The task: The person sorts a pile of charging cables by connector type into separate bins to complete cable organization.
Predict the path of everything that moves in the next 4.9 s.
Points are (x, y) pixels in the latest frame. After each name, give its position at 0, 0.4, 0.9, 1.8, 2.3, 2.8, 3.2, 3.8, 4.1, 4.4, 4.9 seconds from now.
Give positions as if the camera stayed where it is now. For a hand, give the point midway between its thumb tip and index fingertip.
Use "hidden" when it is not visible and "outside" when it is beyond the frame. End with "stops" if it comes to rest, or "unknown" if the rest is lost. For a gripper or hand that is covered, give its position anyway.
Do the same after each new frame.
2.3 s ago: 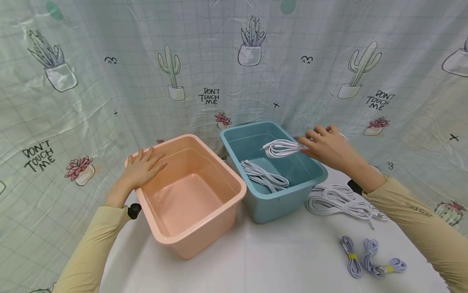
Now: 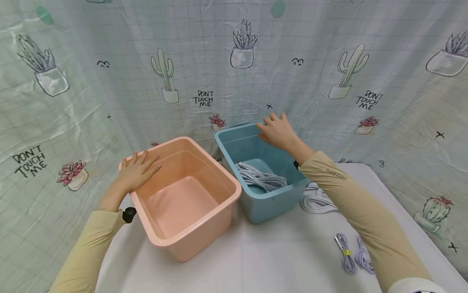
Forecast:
coiled white charging cable: (322, 204) (322, 204) (322, 204) (322, 204) (322, 204) (322, 204) (322, 204) (322, 204) (322, 204) (322, 204) (333, 207)
right hand: (258, 132) (270, 135) (289, 142) (316, 162) (332, 177) (335, 192) (333, 201) (329, 206) stops

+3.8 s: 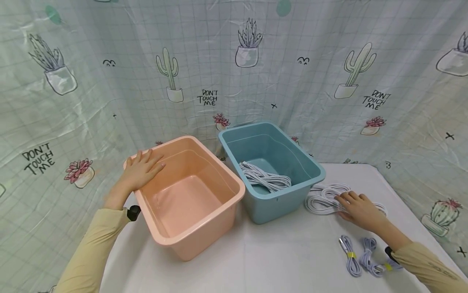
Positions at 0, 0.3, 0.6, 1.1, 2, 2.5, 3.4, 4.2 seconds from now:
coiled white charging cable: (340, 206) (340, 206) (340, 206) (340, 206) (342, 207) (346, 205) (353, 196) (360, 168)
right hand: (334, 206) (335, 208) (334, 208) (332, 207) (336, 207) (342, 205) (358, 193) (363, 165)

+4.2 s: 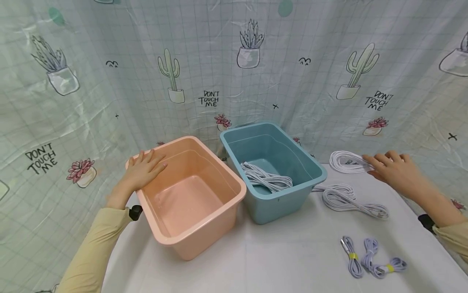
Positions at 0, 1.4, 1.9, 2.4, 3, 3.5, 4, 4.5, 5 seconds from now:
coiled white charging cable: (365, 164) (316, 149) (304, 147) (295, 147) (285, 146) (277, 148) (271, 146) (268, 178) (268, 178)
right hand: (366, 166) (314, 150) (300, 150) (289, 150) (279, 148) (271, 149) (266, 145) (272, 147) (293, 147)

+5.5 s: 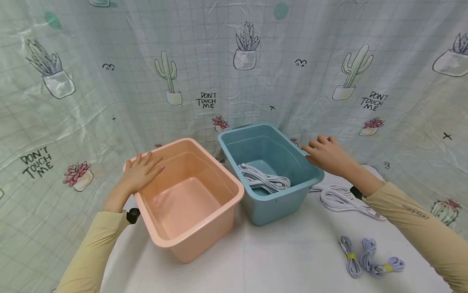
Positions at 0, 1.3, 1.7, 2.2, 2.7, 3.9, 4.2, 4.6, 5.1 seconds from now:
right hand: (305, 155) (342, 185) (349, 192) (351, 194) (342, 197) (340, 204) (341, 204) (343, 204) (347, 203)

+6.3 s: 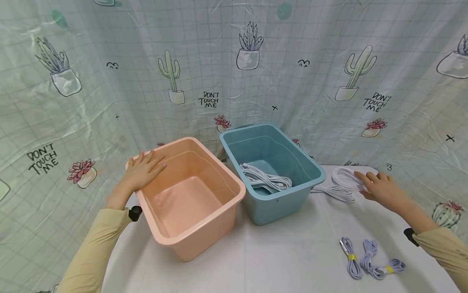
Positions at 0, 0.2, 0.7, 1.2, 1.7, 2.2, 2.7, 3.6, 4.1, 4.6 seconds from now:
coiled white charging cable: (361, 183) (362, 178) (363, 167) (357, 157) (340, 151) (320, 148) (303, 145) (284, 139) (276, 138) (271, 139)
right hand: (358, 184) (359, 179) (360, 168) (354, 158) (337, 153) (313, 150) (296, 148) (274, 138) (267, 138) (261, 138)

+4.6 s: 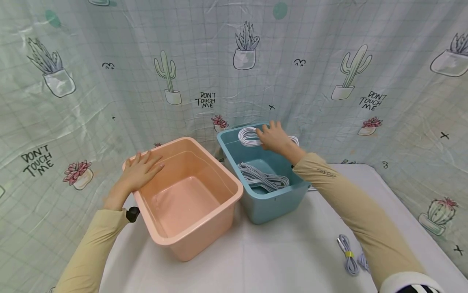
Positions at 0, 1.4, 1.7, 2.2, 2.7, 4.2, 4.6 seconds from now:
coiled white charging cable: (268, 138) (263, 172) stops
right hand: (258, 137) (273, 138) (283, 140) (302, 148) (316, 155) (324, 183) (323, 188)

